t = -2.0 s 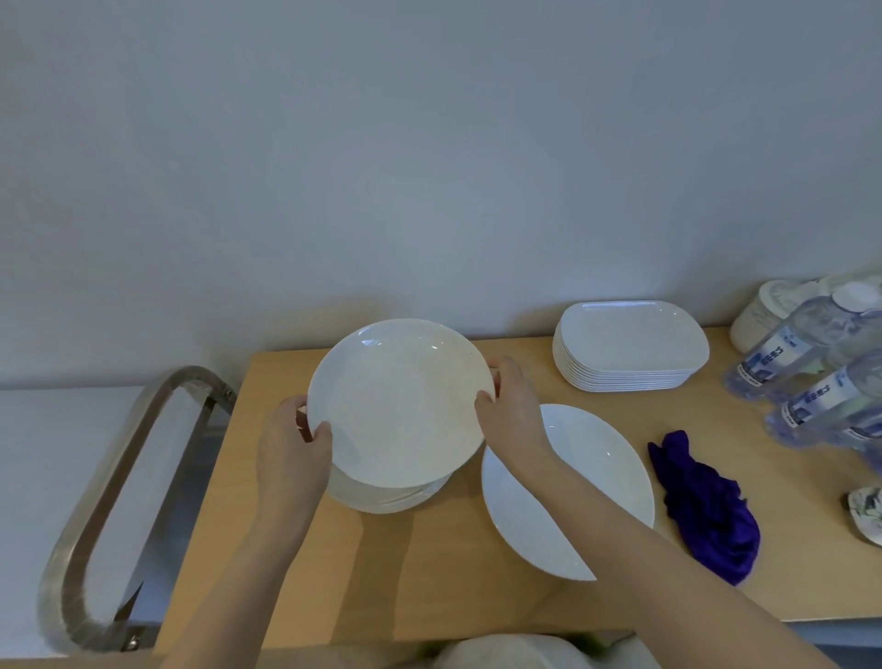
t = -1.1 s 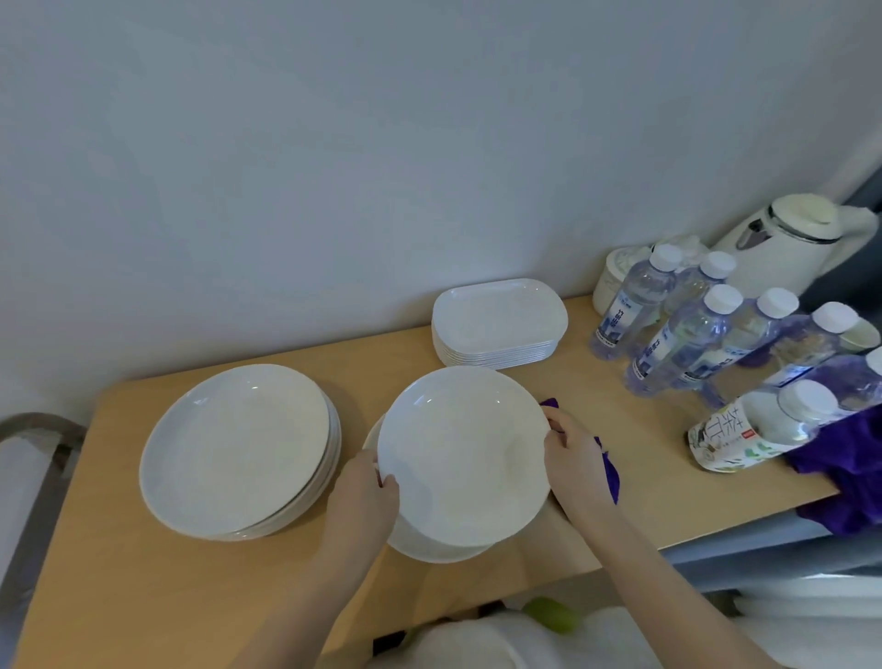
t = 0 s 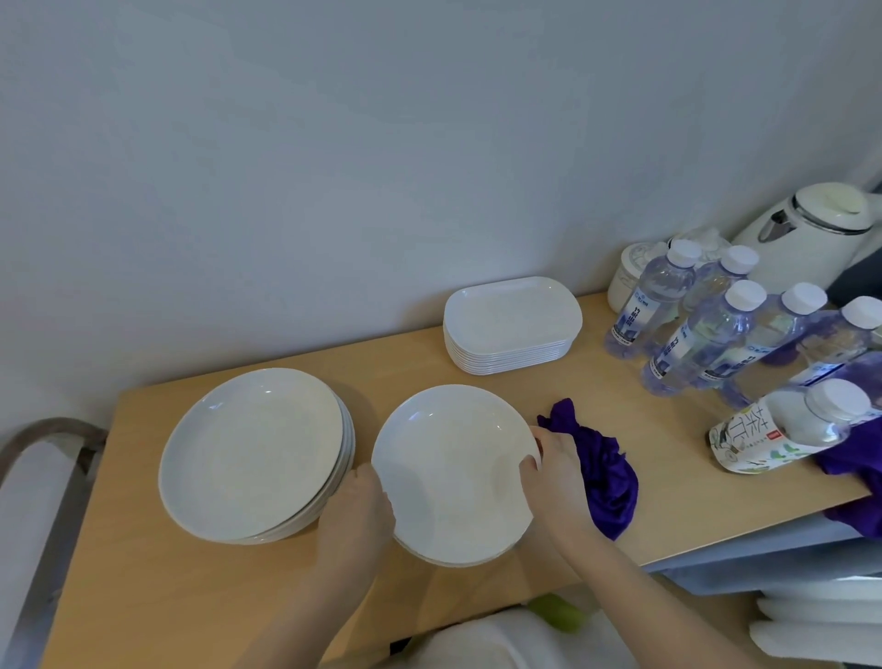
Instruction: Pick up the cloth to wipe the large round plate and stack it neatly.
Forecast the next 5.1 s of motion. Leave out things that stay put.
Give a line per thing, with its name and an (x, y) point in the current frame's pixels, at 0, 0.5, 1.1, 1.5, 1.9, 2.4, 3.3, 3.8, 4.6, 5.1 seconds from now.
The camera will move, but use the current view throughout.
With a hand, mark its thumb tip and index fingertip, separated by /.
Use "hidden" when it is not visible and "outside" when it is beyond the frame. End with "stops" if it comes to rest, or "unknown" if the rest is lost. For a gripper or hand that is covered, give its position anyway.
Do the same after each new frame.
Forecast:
purple cloth: (598, 468) (598, 468) (574, 434) (431, 480) (477, 426) (427, 444) (477, 431) (446, 448) (483, 447) (468, 486)
left hand: (374, 482)/(374, 482) (377, 468)/(378, 454) (427, 518)/(403, 443) (422, 538)/(392, 432) (423, 541)/(391, 438) (421, 536)/(377, 426) (419, 535)/(377, 429) (418, 531)/(385, 425) (410, 531)/(401, 450) (419, 580)/(428, 527)
right hand: (530, 456)/(524, 427) (551, 442)/(555, 418) (567, 427)/(580, 391) (426, 497)/(432, 448) (478, 445)/(479, 413) (409, 471)/(397, 435) (481, 445)/(474, 421) (397, 487)/(392, 437) (474, 465)/(461, 433) (446, 516)/(433, 475)

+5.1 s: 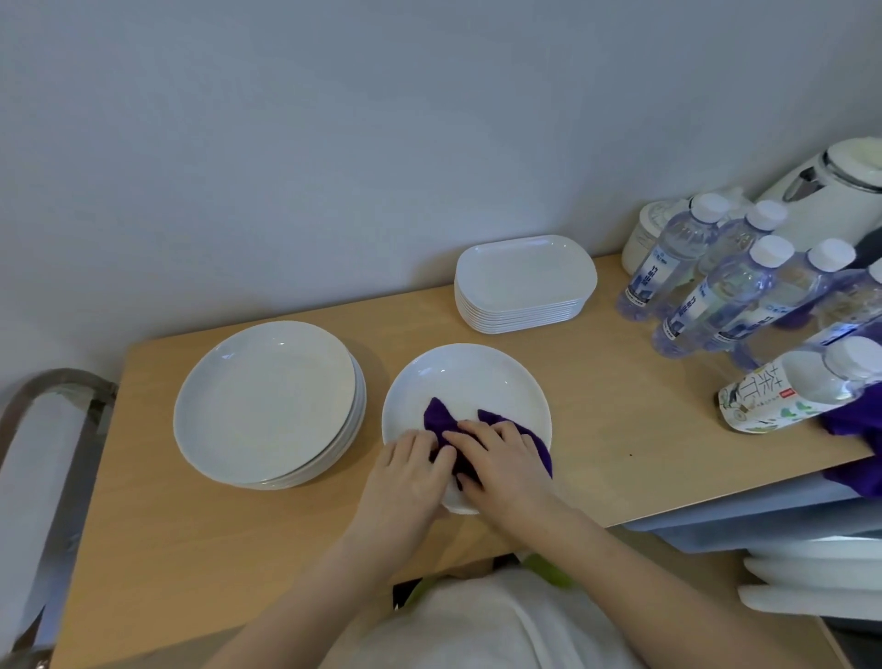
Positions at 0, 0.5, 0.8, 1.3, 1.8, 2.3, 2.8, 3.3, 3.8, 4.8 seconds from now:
purple cloth: (478, 441) (498, 443) (506, 388) (458, 407) (489, 438) (566, 361) (598, 411) (599, 420) stops
left hand: (432, 526)/(441, 477) (431, 555)/(423, 457) (437, 518)/(431, 422) (423, 551)/(400, 447) (416, 546)/(408, 456) (443, 528)/(449, 486) (450, 527)/(443, 497) (433, 552)/(445, 516) (452, 455)/(443, 406) (238, 423)/(229, 384)
right hand: (458, 468)/(445, 429) (489, 459)/(463, 433) (499, 399)/(482, 376) (420, 437)/(403, 405) (490, 455)/(454, 434) (584, 378)/(566, 343) (555, 400)/(554, 377) (536, 444)/(517, 410) (463, 438)/(471, 392) (310, 405)/(310, 365)

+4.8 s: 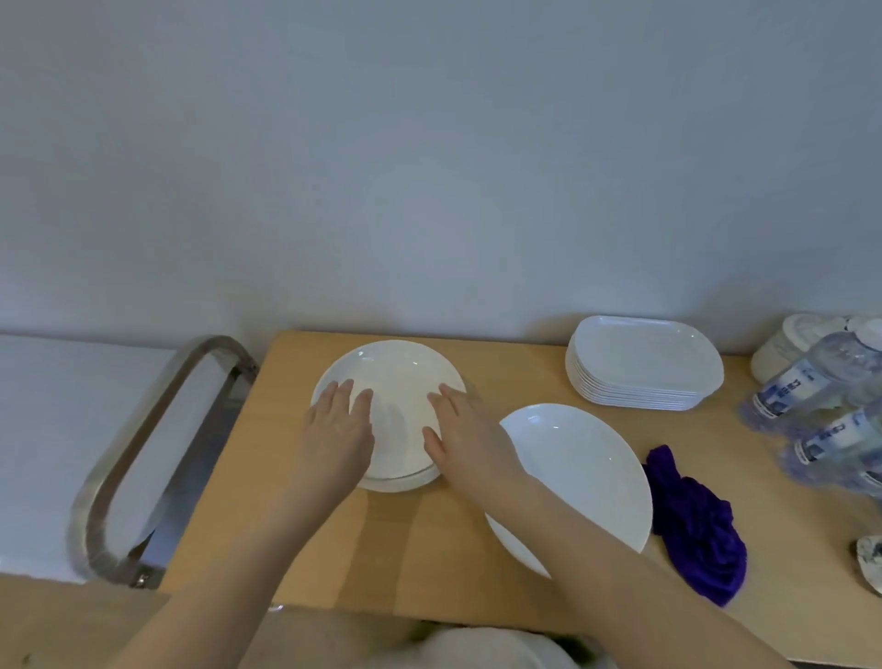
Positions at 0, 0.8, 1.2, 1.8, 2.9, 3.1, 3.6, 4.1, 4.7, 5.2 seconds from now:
large round white plate: (390, 410) (390, 410) (386, 409) (384, 406) (551, 455) (577, 481) (579, 494) (562, 484) stops
purple cloth: (696, 524) (696, 524) (696, 524) (696, 524) (696, 524) (696, 524) (696, 524) (696, 524) (696, 524) (679, 496)
left hand: (359, 420)/(359, 384) (329, 398)/(327, 364) (314, 391)/(326, 374) (320, 385)/(331, 361) (482, 414)/(485, 393) (505, 442)/(508, 415) (515, 466)/(504, 430) (533, 449)/(530, 413) (548, 473)/(557, 433) (536, 478)/(532, 428)
right hand: (425, 422)/(430, 386) (443, 395)/(438, 369) (452, 401)/(443, 358) (446, 389)/(445, 349) (642, 445)/(616, 422) (668, 474)/(648, 450) (664, 493)/(644, 474) (646, 478)/(633, 459) (642, 494)/(654, 466) (677, 524)/(692, 484)

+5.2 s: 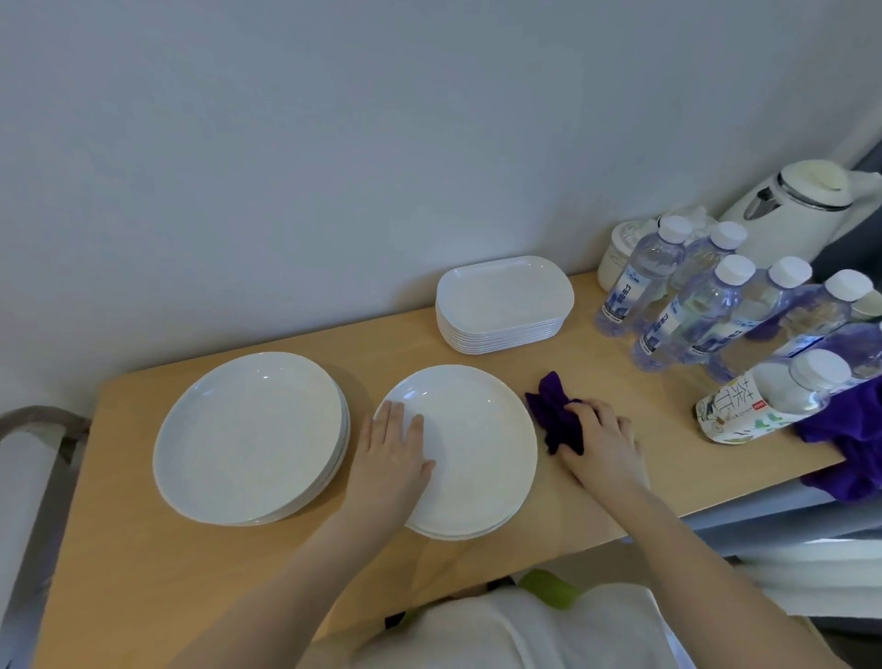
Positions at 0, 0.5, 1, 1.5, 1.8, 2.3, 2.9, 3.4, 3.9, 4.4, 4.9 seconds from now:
purple cloth: (561, 418) (464, 410) (475, 403) (420, 414) (444, 467) (469, 410) (446, 477) (471, 441) (444, 454) (482, 488) (496, 418)
left hand: (428, 450)/(415, 402) (397, 447)/(396, 396) (396, 465)/(396, 399) (409, 425)/(392, 382) (411, 423)/(398, 389) (406, 429)/(394, 396) (418, 420)/(395, 387) (418, 429)/(392, 393) (411, 417)/(395, 391) (427, 433)/(398, 394) (423, 434)/(401, 399)
right hand: (563, 444)/(569, 404) (461, 424)/(466, 381) (490, 443)/(482, 403) (401, 441)/(398, 410) (407, 495)/(402, 467) (467, 419)/(469, 396) (405, 494)/(397, 467) (473, 449)/(467, 424) (425, 468)/(407, 445) (466, 503)/(449, 499) (486, 428)/(483, 415)

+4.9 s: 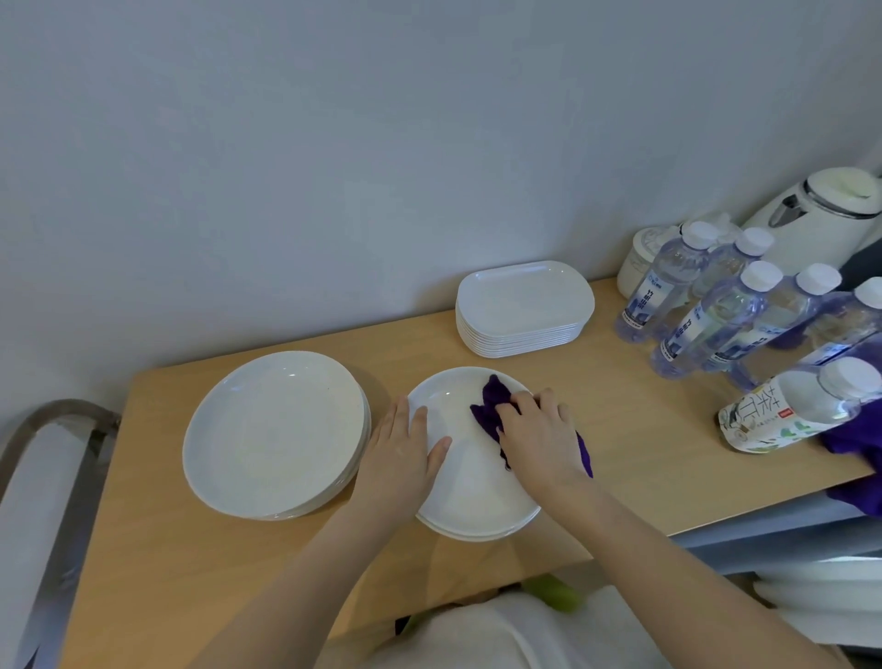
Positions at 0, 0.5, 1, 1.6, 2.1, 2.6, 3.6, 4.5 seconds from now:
large round white plate: (274, 435) (274, 435) (274, 435) (274, 435) (274, 435) (274, 435) (273, 434) (284, 403)
purple cloth: (517, 421) (465, 429) (523, 371) (574, 428) (606, 442) stops
left hand: (445, 433)/(422, 399) (439, 422)/(416, 393) (444, 422)/(428, 396) (473, 453)/(469, 420) (420, 474)/(425, 448) (225, 478)/(219, 439) (206, 475)/(200, 450) (212, 446)/(208, 421)
right hand: (507, 430)/(504, 417) (448, 443)/(438, 420) (526, 369)/(528, 344) (581, 421)/(583, 404) (434, 429)/(423, 402) (344, 421)/(337, 387) (360, 391)/(362, 368) (377, 368)/(377, 362)

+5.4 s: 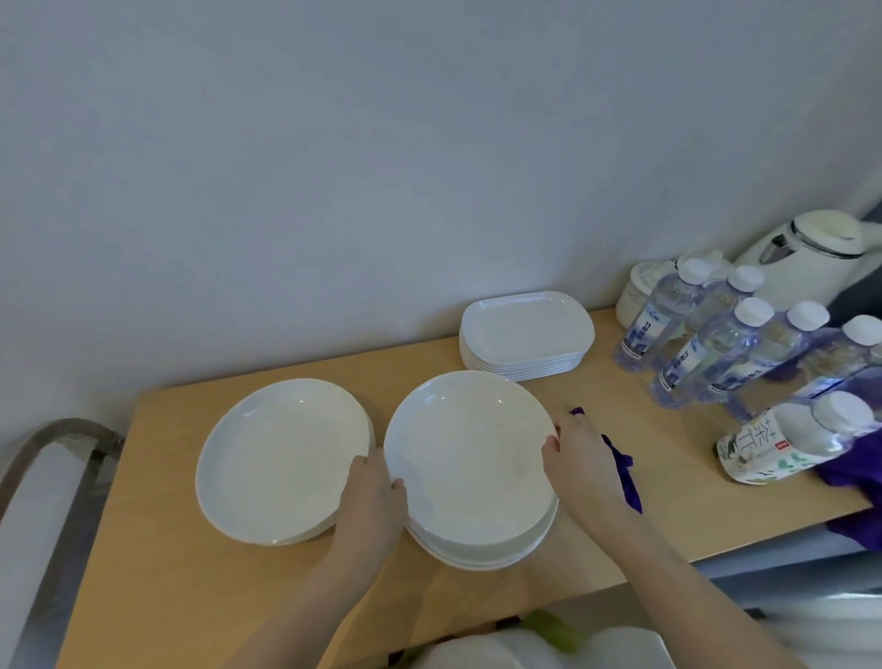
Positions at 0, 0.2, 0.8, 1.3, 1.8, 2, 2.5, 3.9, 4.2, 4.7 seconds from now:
large round white plate: (471, 457) (475, 465) (477, 474) stops
purple cloth: (619, 469) (619, 469) (619, 469) (574, 456) (552, 427) (461, 455) (498, 438) (505, 441) (479, 425) (472, 429)
left hand: (389, 470)/(391, 462) (394, 478)/(397, 468) (398, 486)/(399, 479) (426, 450)/(427, 402) (422, 436)/(430, 400) (422, 437)/(427, 403) (405, 449)/(424, 406) (450, 442)/(430, 407) (447, 436)/(434, 399) (446, 434)/(425, 397)
right hand: (558, 437)/(552, 440) (561, 446)/(553, 449) (559, 452)/(555, 453) (566, 467)/(580, 428) (551, 434)/(558, 390) (471, 477)/(458, 433) (502, 480)/(502, 431) (514, 487)/(509, 442) (459, 433)/(464, 390) (442, 453)/(424, 406)

